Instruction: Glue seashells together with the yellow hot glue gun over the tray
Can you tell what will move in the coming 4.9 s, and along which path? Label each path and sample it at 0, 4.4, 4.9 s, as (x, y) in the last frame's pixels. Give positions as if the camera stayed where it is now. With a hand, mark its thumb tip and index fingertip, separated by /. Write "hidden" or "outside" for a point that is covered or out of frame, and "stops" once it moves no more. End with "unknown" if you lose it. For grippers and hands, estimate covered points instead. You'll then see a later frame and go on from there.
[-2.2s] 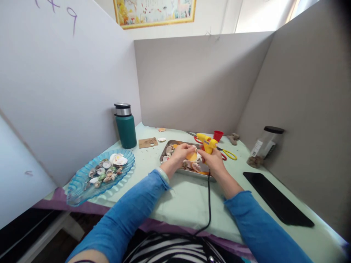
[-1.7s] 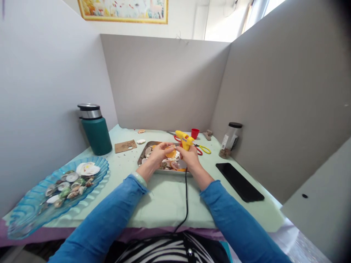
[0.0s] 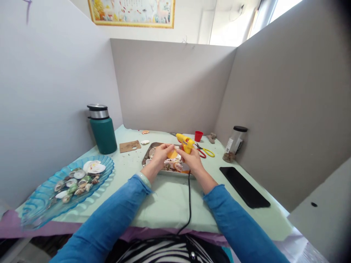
blue translucent shell-shaped plate: (71, 188) (121, 173) (111, 173)
left hand: (177, 146)/(173, 147) (146, 146)/(144, 150) (185, 148)/(180, 150)

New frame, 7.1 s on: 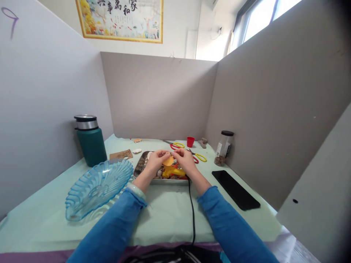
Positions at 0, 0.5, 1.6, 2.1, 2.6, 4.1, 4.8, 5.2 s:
yellow hot glue gun: (173, 172) (173, 172) (173, 172) (173, 172) (173, 172) (173, 172) (168, 168) (172, 162)
orange seashell: (168, 161) (167, 159) (166, 159) (165, 160) (165, 161) (166, 158) (154, 155) (155, 155)
left hand: (174, 154)/(171, 154) (169, 153)/(167, 152) (169, 150)/(166, 155) (168, 149)/(164, 156) (169, 149)/(163, 156) (173, 154)/(168, 154) (157, 150)/(156, 151) (158, 151)/(156, 150)
right hand: (173, 153)/(174, 154) (171, 151)/(171, 153) (171, 152)/(172, 158) (169, 154)/(171, 160) (167, 153)/(169, 158) (173, 153)/(174, 158) (172, 172)/(174, 165) (172, 163)/(174, 162)

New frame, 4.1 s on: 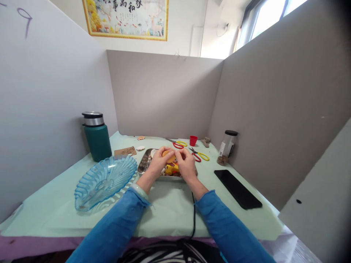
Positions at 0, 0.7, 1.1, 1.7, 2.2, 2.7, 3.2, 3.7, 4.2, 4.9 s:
yellow hot glue gun: (172, 169) (171, 165) (176, 159) (180, 149) (177, 151) (181, 149) stops
orange seashell: (169, 156) (157, 153) (158, 153) (161, 154) (161, 153) (160, 152) (160, 152) (160, 150) (160, 150) (163, 152)
left hand: (177, 151)/(171, 152) (161, 147)/(159, 148) (161, 148)/(159, 148) (165, 149)/(160, 148) (164, 148)/(159, 147) (163, 146)/(157, 146) (162, 146)/(158, 145) (162, 145)/(158, 144) (162, 145)/(158, 144) (166, 147)/(161, 147)
right hand: (176, 151)/(177, 156) (175, 170)/(177, 162) (175, 161)/(177, 160) (174, 157)/(175, 157) (171, 159)/(171, 160) (175, 158)/(175, 157) stops

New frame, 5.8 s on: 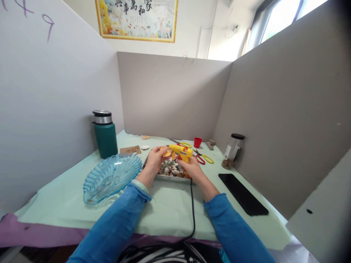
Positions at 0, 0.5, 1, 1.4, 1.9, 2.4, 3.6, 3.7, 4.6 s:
left hand: (170, 147)/(166, 148) (170, 147)/(167, 147) (167, 146)/(163, 145) (171, 148)/(167, 149) (169, 147)/(165, 147) (168, 147)/(164, 146) (168, 148)/(164, 146) (170, 148)/(166, 147) (176, 154)/(170, 151)

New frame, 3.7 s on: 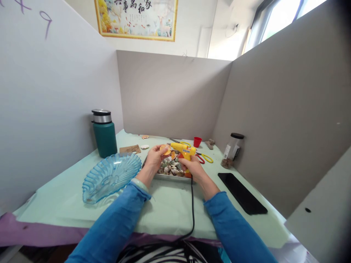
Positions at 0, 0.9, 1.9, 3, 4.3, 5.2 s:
yellow hot glue gun: (184, 150) hidden (191, 148) (188, 148) (187, 149) (179, 153)
orange seashell: (166, 151) (172, 156) (175, 157) (174, 158) (169, 154) (164, 153)
left hand: (170, 148)/(166, 147) (176, 153)/(170, 151) (181, 157)/(178, 153) (180, 152)/(175, 154) (170, 149)/(168, 149) (167, 149)/(163, 144)

